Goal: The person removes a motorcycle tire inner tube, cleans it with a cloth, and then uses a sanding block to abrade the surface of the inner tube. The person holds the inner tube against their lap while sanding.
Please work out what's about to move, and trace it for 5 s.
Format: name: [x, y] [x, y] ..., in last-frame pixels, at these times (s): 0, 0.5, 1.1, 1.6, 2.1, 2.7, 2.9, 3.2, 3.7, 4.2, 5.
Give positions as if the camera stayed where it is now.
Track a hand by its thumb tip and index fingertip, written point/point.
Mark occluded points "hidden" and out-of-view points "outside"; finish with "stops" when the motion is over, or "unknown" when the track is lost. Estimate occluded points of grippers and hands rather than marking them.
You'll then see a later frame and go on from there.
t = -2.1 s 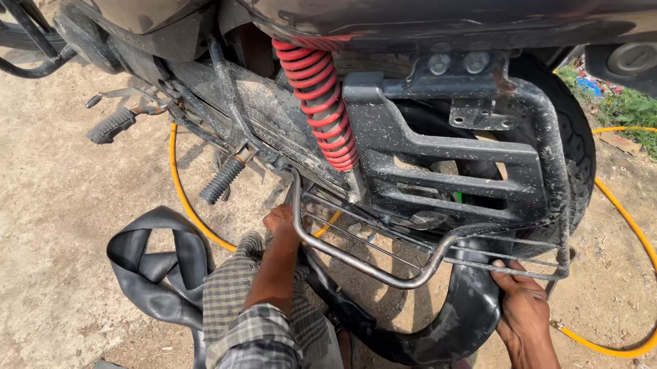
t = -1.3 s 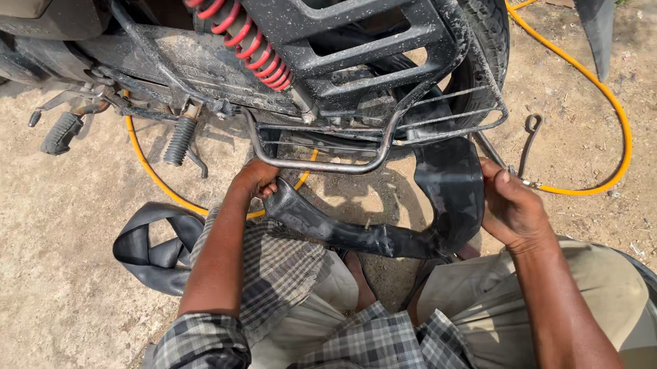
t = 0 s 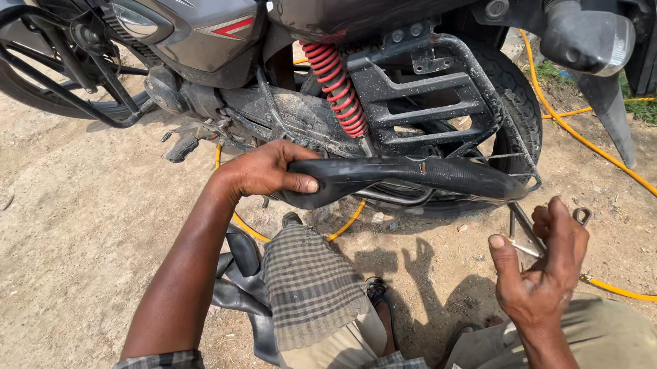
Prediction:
black rubber inner tube with round patch: [406, 172] [346, 241] [368, 260] [365, 232] [365, 226] [360, 233] [365, 226] [353, 224] [352, 215] [357, 223] [360, 224]
grey checked cloth: [310, 282] [310, 282] [310, 282] [310, 282] [310, 282] [310, 282] [310, 282] [310, 282] [310, 282] [310, 282] [383, 274]
left hand: [316, 195]/[328, 179] [282, 242]/[302, 216] [328, 247]/[324, 243] [329, 218]/[324, 206] [330, 212]/[328, 198] [306, 232]/[317, 249] [309, 217]/[315, 233] [311, 216]/[313, 226] [318, 213]/[319, 221] [306, 238]/[312, 247] [353, 299]/[357, 287]
right hand: [493, 230]/[547, 196] [396, 240]/[395, 231] [404, 248]/[403, 232] [392, 225]/[399, 207] [381, 210]/[388, 184] [391, 220]/[397, 204] [400, 217]/[409, 215] [386, 216]/[393, 210] [374, 204]/[374, 198] [402, 274]/[405, 255] [490, 355]/[473, 337]

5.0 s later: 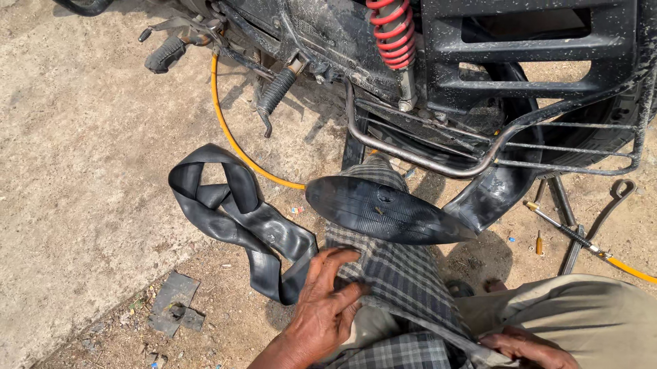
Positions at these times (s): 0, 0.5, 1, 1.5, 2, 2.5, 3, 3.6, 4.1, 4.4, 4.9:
black rubber inner tube with round patch: [382, 212] [390, 216] [382, 211] [391, 216] [400, 215] [361, 208] [380, 206] [378, 202] [364, 215] [368, 211] [363, 204]
grey checked cloth: [402, 277] [371, 275] [398, 273] [417, 290] [376, 281] [295, 263] [313, 257] [312, 260] [317, 277] [321, 276] [355, 279]
left hand: [362, 306]/[369, 292] [366, 227]/[369, 204] [371, 233]/[366, 219] [373, 232]/[369, 208] [382, 232]/[378, 194] [360, 233]/[364, 184] [356, 227]/[368, 187] [349, 248]/[369, 193] [357, 240]/[371, 192] [358, 238]/[374, 188] [357, 231]/[358, 220]
right hand: [503, 360]/[487, 336] [471, 316]/[472, 288] [468, 284]/[465, 275] [547, 327]/[553, 320] [498, 246]/[505, 228] [375, 217]/[375, 201] [384, 247]/[371, 231] [382, 246]/[370, 224] [393, 228]/[383, 205] [389, 225]/[385, 205] [400, 228]/[402, 203]

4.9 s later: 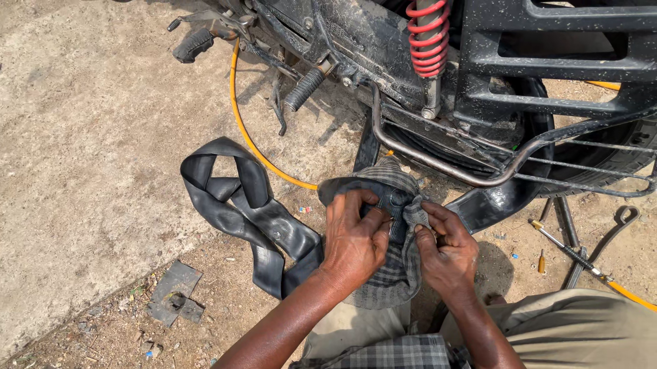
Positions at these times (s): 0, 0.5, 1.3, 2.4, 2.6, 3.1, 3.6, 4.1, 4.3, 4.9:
black rubber inner tube with round patch: [388, 203] [377, 199] [405, 221] [398, 216] [381, 211] [377, 218] [397, 220] [400, 212] [395, 222] [402, 207]
grey checked cloth: [395, 269] [403, 272] [364, 272] [384, 272] [374, 268] [362, 260] [372, 267] [358, 265] [367, 271] [356, 262]
left hand: [383, 228]/[385, 218] [394, 239]/[397, 233] [398, 194]/[388, 186] [383, 220]/[386, 213] [328, 215]/[331, 208] [398, 184]/[385, 180] [395, 193]/[381, 190] [393, 192]/[378, 188] [395, 197]/[379, 194] [394, 186]/[379, 184]
right hand: [422, 230]/[425, 206] [418, 223]/[411, 200] [403, 267]/[390, 239] [429, 232]/[432, 209] [430, 232]/[433, 209] [405, 226]/[398, 200] [419, 248]/[411, 226] [401, 255]/[388, 227] [411, 253]/[411, 227] [388, 251]/[378, 221]

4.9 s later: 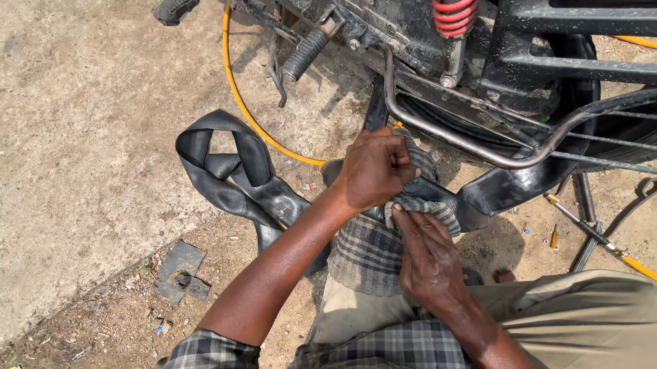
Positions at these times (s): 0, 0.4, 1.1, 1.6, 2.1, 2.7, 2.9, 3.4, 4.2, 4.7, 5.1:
black rubber inner tube with round patch: [423, 195] [421, 220] [394, 195] [408, 197] [402, 225] [420, 214] [418, 216] [383, 205] [416, 210] [390, 211] [407, 193]
grey checked cloth: [372, 254] [372, 270] [377, 229] [381, 241] [380, 274] [376, 262] [426, 259] [372, 243] [419, 253] [371, 246] [374, 248]
left hand: [414, 171]/[397, 169] [415, 184]/[395, 181] [420, 159]/[404, 154] [419, 169]/[402, 165] [410, 187]/[393, 185] [405, 182]/[392, 179] [412, 183]/[398, 178] [408, 172]/[398, 154] [412, 182]/[403, 164] [411, 174]/[403, 157] [412, 176]/[406, 157]
right hand: [406, 242]/[396, 210] [419, 283]/[402, 254] [407, 209]/[424, 180] [413, 237]/[414, 209] [431, 252]/[432, 229] [433, 279]/[426, 258] [497, 247]/[498, 238] [393, 235]/[400, 202] [501, 250]/[497, 233] [403, 237]/[413, 204] [412, 254]/[411, 226]

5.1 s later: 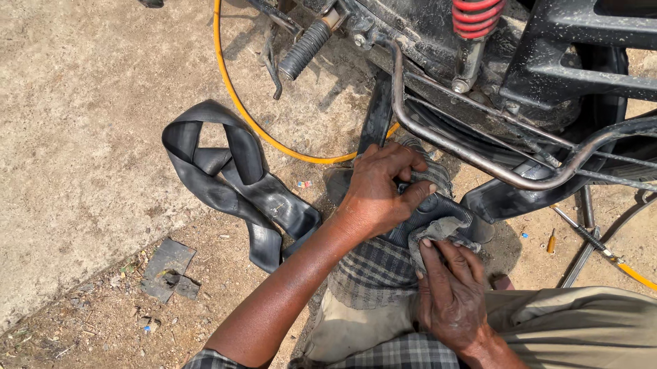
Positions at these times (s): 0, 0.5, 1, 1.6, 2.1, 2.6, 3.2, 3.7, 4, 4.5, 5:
black rubber inner tube with round patch: [423, 213] [418, 226] [405, 211] [407, 221] [404, 214] [394, 217] [402, 219] [403, 223] [405, 223] [427, 222] [399, 220]
grey checked cloth: [382, 266] [408, 272] [400, 266] [407, 275] [383, 286] [389, 285] [396, 290] [391, 289] [399, 293] [441, 281] [401, 279]
left hand: [429, 195]/[424, 174] [400, 247]/[418, 221] [401, 241]/[426, 197] [406, 262]/[426, 196] [409, 258]/[422, 186] [404, 267]/[424, 195] [409, 272]/[430, 198] [396, 294]/[430, 205] [400, 296]/[431, 206] [399, 283]/[425, 193] [397, 279]/[424, 192]
right hand: [422, 273]/[424, 246] [445, 268]/[456, 241] [432, 258]/[425, 230] [442, 252]/[448, 221] [398, 259]/[449, 208] [433, 268]/[442, 239] [441, 267]/[440, 236] [447, 306]/[428, 280] [468, 284]/[477, 248] [520, 274]/[526, 269] [425, 271]/[422, 260]

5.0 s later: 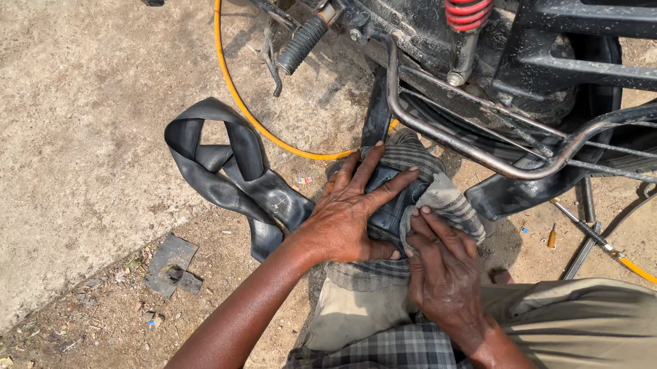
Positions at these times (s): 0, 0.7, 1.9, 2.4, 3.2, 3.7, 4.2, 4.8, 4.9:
black rubber inner tube with round patch: [394, 208] [415, 216] [415, 216] [415, 216] [426, 222] [420, 223] [422, 244] [419, 227] [416, 227]
grey checked cloth: [395, 264] [383, 254] stops
wooden sanding block with reddish sandpaper: hidden hidden hidden hidden [513, 218] [472, 198] [487, 226] [496, 200] [490, 192]
left hand: [390, 261]/[414, 175] [394, 281]/[345, 236] unknown
right hand: [417, 254]/[414, 242] [499, 289]/[503, 282] [544, 299]/[572, 289] [569, 324]/[589, 317] [507, 263]/[519, 213] [478, 252]/[484, 207] [479, 282]/[486, 225] [473, 245]/[491, 202] [469, 236]/[491, 198]

